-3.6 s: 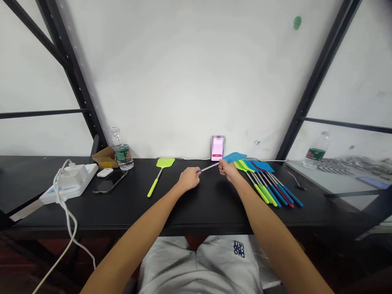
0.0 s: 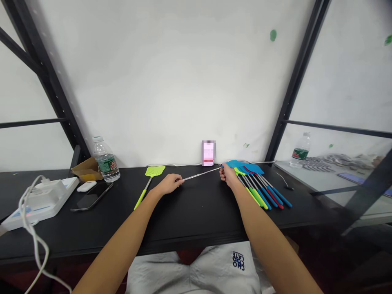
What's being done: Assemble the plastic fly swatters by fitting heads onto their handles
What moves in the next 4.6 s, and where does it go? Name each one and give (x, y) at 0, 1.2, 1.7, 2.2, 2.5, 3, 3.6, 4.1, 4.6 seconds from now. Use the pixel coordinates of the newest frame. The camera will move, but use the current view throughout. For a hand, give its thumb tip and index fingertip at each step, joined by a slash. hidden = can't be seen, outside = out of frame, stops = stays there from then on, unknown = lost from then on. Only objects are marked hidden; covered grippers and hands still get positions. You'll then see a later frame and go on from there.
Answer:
blue fly swatter: (208, 171) (205, 169) (204, 170) (204, 170) (205, 171) (200, 169) (167, 178) (157, 180) (155, 181)
lime green swatter head: (238, 171) (238, 171) (238, 171) (238, 171) (238, 171) (238, 171) (224, 168) (222, 170) (217, 172)
left hand: (184, 180)/(181, 185) (187, 178)/(187, 183) (188, 178)/(189, 183) (194, 180)/(193, 185) (194, 182)/(193, 186) (191, 181)/(189, 185) (168, 182)/(164, 185) (157, 188)/(154, 184) (155, 189)/(150, 184)
right hand: (222, 165)/(223, 169) (211, 163)/(213, 170) (208, 163)/(210, 171) (206, 164)/(210, 172) (206, 167)/(210, 173) (203, 168)/(207, 174) (224, 171)/(230, 169) (224, 175)/(232, 171) (223, 179)/(227, 175)

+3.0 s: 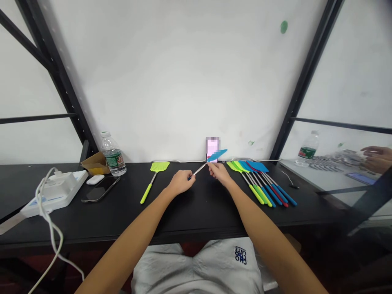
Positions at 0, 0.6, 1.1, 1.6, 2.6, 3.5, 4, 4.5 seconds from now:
blue fly swatter: (205, 165) (172, 173) (162, 174) (161, 176) (158, 175) (158, 178) (155, 182) (155, 182)
lime green swatter head: (232, 166) (231, 164) (229, 165) (223, 167) (218, 164) (193, 159) (213, 160) (234, 161)
metal swatter rod: (246, 179) (247, 181) (247, 179) hidden hidden (214, 172) stops
lime green handle grip: (257, 194) (257, 195) (260, 194) (261, 194) (259, 192) (234, 185) (216, 180) (201, 176)
left hand: (195, 176)/(193, 181) (174, 177)/(169, 179) (163, 183)/(159, 179) (160, 184)/(156, 179) (157, 180)/(154, 174) (174, 174)/(171, 173) (196, 182)/(194, 178) (202, 183)/(201, 178)
right hand: (207, 164)/(212, 170) (228, 167)/(235, 166) (228, 172)/(236, 168) (228, 176)/(231, 172) (221, 174)/(225, 172) (205, 169)/(208, 173) unknown

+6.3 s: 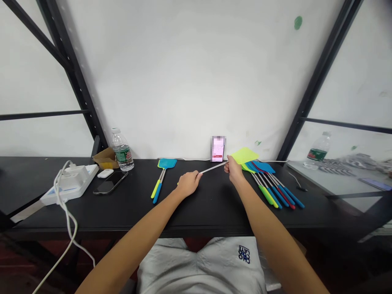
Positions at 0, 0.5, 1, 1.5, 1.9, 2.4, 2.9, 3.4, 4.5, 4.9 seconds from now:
lime green swatter head: (244, 157) (245, 154) (241, 154) (238, 153) (238, 154) (235, 154) (223, 160) (220, 161) stops
metal swatter rod: (214, 167) (216, 169) (214, 172) (212, 173) (212, 174) (211, 175) (210, 173) (204, 184) stops
left hand: (201, 174)/(197, 180) (191, 176)/(192, 176) (191, 177)/(191, 176) (191, 177)/(191, 175) (190, 176)/(189, 175) (197, 174)/(194, 172) (214, 171)/(215, 175) (212, 174)/(213, 179) stops
right hand: (226, 155)/(232, 161) (228, 156)/(234, 161) (224, 156)/(231, 162) (222, 156)/(227, 162) (222, 157)/(227, 163) (221, 157)/(226, 164) (212, 165)/(214, 171) (212, 168)/(214, 172) stops

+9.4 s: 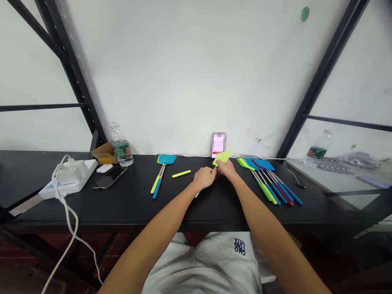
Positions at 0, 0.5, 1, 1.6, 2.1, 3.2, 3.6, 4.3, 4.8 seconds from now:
left hand: (216, 168)/(214, 179) (216, 168)/(213, 178) (216, 169)/(213, 178) (216, 168)/(214, 178) (216, 167)/(215, 178) (218, 160)/(215, 175) (218, 163)/(216, 177) (219, 168)/(216, 180) (219, 171)/(216, 180)
right hand: (217, 163)/(217, 166) (218, 162)/(218, 166) (218, 162)/(218, 166) (217, 160)/(219, 165) (216, 157)/(219, 161) (220, 151)/(219, 157) (220, 151)/(221, 157) (220, 156)/(222, 158) unknown

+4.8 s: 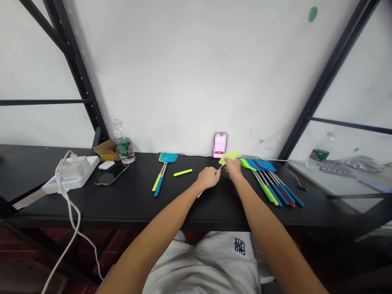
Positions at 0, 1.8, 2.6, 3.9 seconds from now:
lime green swatter head: hidden (227, 163) (216, 168) (217, 168)
left hand: (220, 170)/(218, 179) (216, 168)/(214, 179) (213, 168)/(213, 174) (218, 169)/(217, 174)

